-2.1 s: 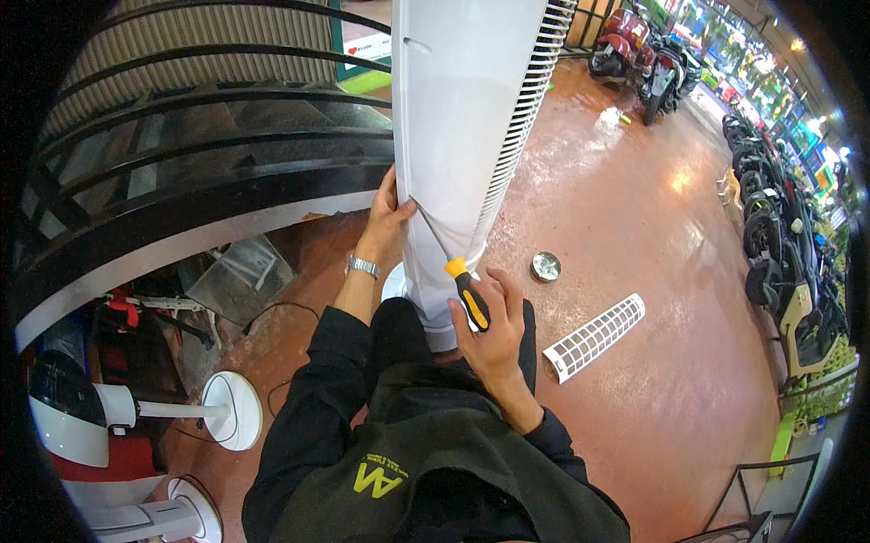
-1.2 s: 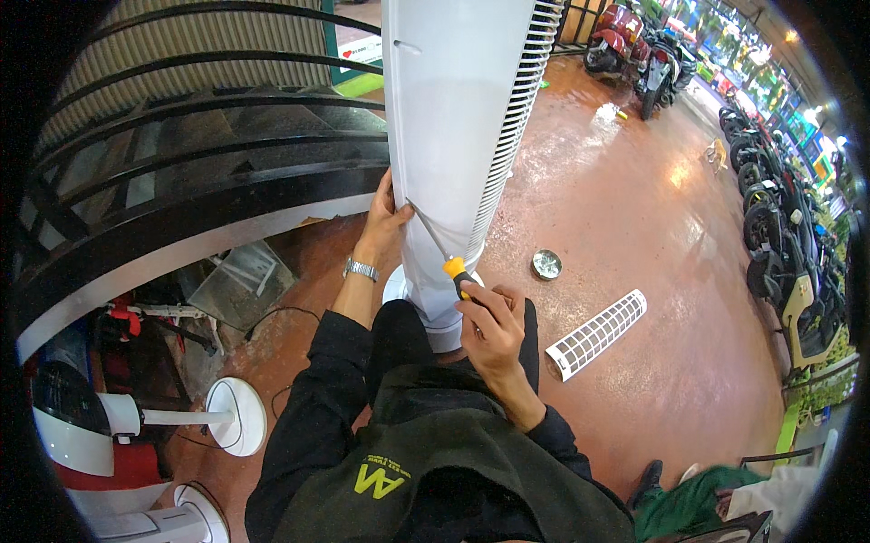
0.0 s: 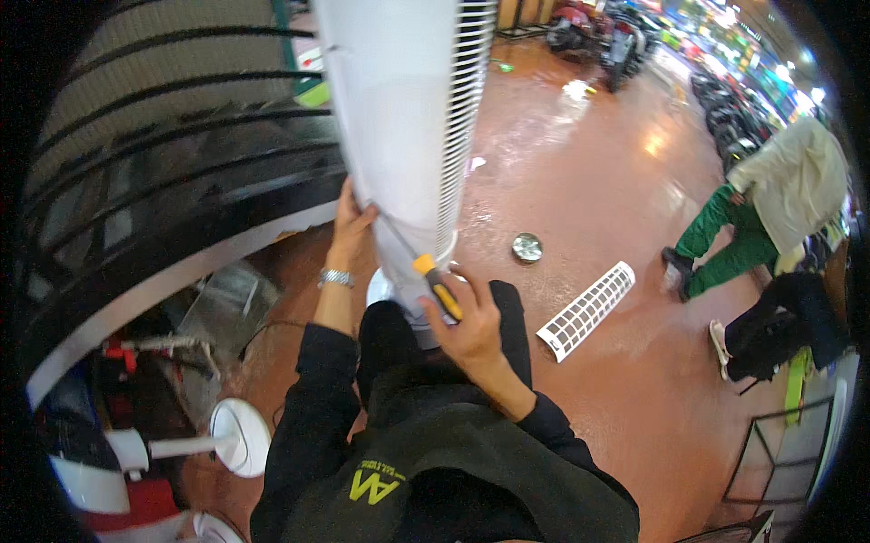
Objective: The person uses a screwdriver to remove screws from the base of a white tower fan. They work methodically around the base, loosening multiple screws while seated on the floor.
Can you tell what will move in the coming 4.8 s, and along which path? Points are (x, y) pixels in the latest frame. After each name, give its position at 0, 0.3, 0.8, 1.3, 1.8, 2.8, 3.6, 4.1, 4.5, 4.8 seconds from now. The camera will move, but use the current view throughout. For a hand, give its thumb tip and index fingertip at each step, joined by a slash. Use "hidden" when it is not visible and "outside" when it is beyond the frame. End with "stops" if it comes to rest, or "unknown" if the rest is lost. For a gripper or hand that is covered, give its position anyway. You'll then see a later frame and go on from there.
yellow and black screwdriver: (423, 265) (419, 264) (431, 276) (435, 275) (445, 278) (532, 281) (564, 275) (465, 320) (439, 321) (439, 324)
left hand: (378, 207)/(357, 169) (384, 210)/(361, 166) (384, 210)/(362, 166) (376, 216)/(355, 196) (370, 209)/(372, 199) (320, 363)/(316, 365) (323, 375)/(316, 370) (399, 280)/(372, 229) stops
right hand: (429, 298)/(438, 281) (434, 303)/(433, 297) (449, 318)/(446, 312) (456, 318)/(456, 316) (467, 317)/(471, 315) (561, 311)/(570, 301) (586, 300)/(577, 289) (492, 331)/(490, 328) (460, 332)/(458, 331) (458, 338)/(457, 335)

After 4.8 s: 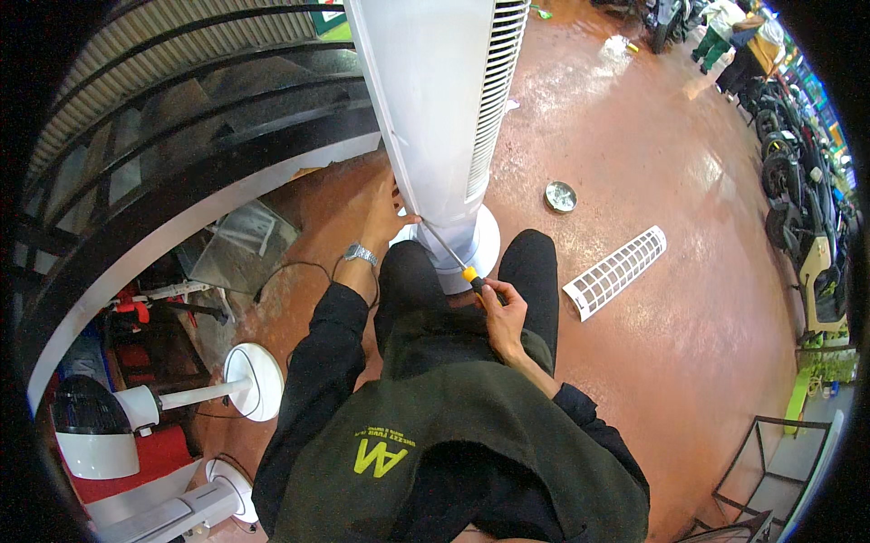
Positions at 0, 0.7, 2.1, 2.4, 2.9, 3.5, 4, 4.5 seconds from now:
yellow and black screwdriver: (466, 270) (460, 261) stops
right hand: (485, 286)/(484, 283) (476, 277)/(479, 273) (475, 270)/(462, 270) (468, 272)/(460, 264) (462, 269)/(460, 260) (457, 271)/(463, 249) (458, 272)/(457, 254) (467, 274)/(458, 268)

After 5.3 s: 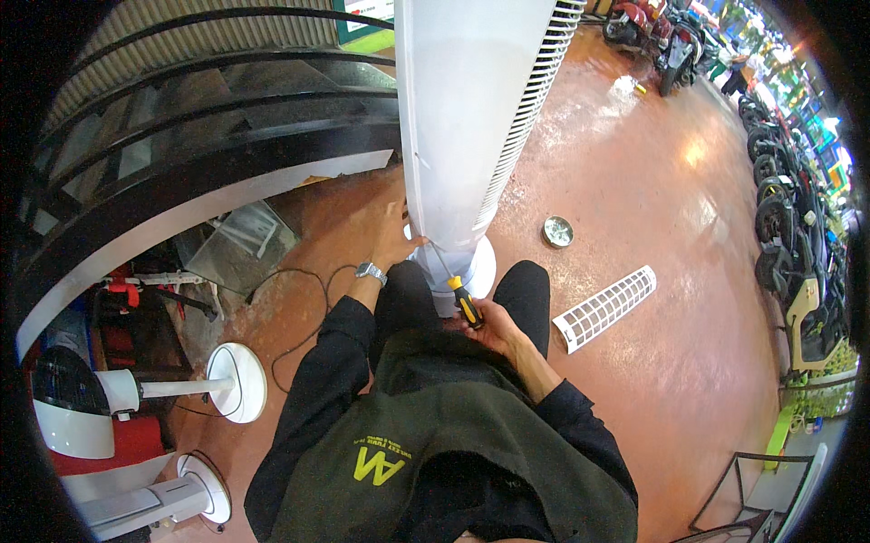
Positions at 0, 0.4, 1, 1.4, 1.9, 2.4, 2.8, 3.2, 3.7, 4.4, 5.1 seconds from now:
right hand: (469, 298)/(459, 302) (470, 299)/(456, 308) (466, 312)/(466, 305) (476, 311)/(468, 310) (471, 319)/(471, 313) (470, 315)/(473, 302) (471, 312)/(474, 302) (483, 306)/(472, 308) (482, 306)/(472, 304) (470, 318)/(472, 302) (474, 308)/(466, 306)

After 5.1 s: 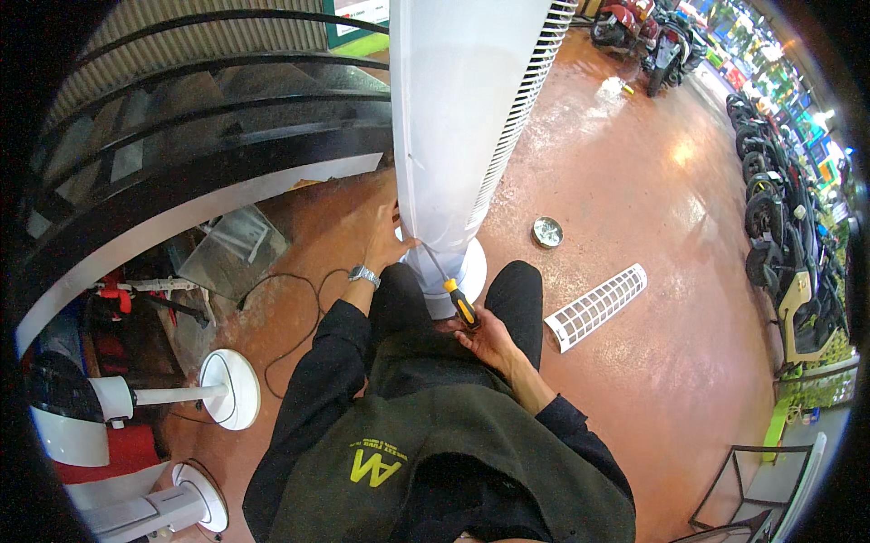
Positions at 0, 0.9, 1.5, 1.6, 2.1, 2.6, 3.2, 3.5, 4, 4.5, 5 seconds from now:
yellow and black screwdriver: (450, 285) (448, 287) (451, 284) (446, 285) (452, 286) (451, 285) (459, 294) (461, 299) (453, 290) stops
right hand: (468, 309)/(460, 307) (471, 304)/(458, 305) (468, 297)/(456, 300) (464, 299)/(457, 298) (472, 304)/(460, 310) (463, 303)/(457, 302) (471, 322)/(479, 308) (474, 328)/(480, 314) (466, 309)/(467, 301) (460, 307)/(468, 294) (467, 298)/(459, 297)

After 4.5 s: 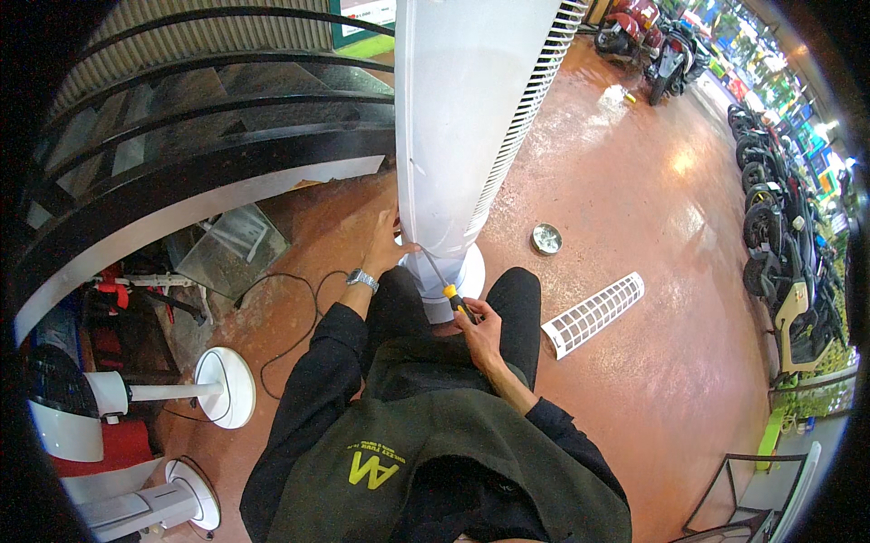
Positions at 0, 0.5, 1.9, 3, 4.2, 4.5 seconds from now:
right hand: (457, 312)/(465, 299) (464, 303)/(456, 302) (465, 304)/(453, 300) (472, 310)/(454, 316) (457, 315)/(450, 311) (463, 309)/(456, 307)

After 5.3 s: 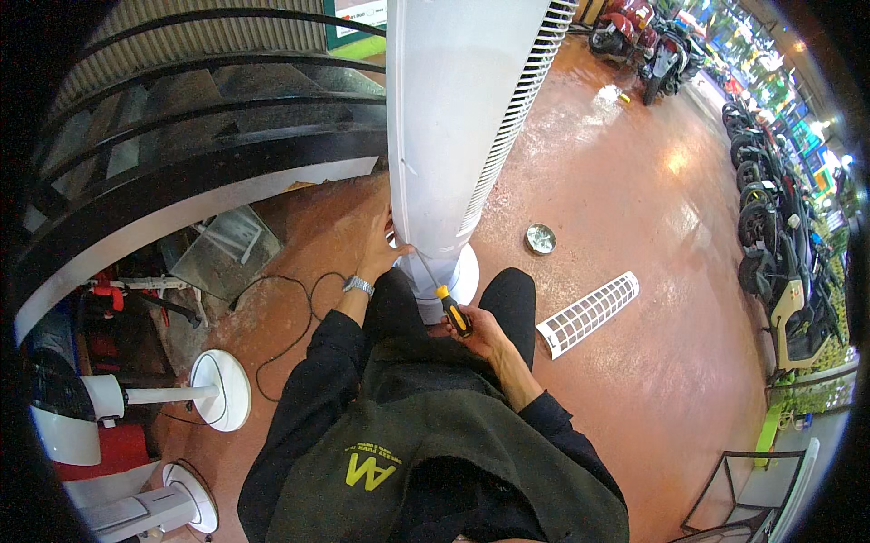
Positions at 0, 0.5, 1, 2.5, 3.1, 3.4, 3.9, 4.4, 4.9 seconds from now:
yellow and black screwdriver: (442, 292) (441, 291) (442, 291) (442, 292) (442, 292) (449, 302) (452, 306) (454, 309) (463, 314)
left hand: (415, 250)/(388, 204) (431, 274)/(433, 278) (434, 270)/(438, 275) (431, 269)/(439, 274) (431, 271)/(437, 266) (426, 272)/(428, 261) (423, 268)/(424, 255) (415, 259)/(419, 255) (402, 250)/(409, 255)
right hand: (459, 306)/(449, 311) (447, 316)/(457, 303) (458, 321)/(458, 313) (464, 320)/(459, 318) (461, 318)/(454, 313) (471, 328)/(465, 322) (476, 334)/(469, 327) (480, 338)/(473, 331) (492, 341)/(485, 333)

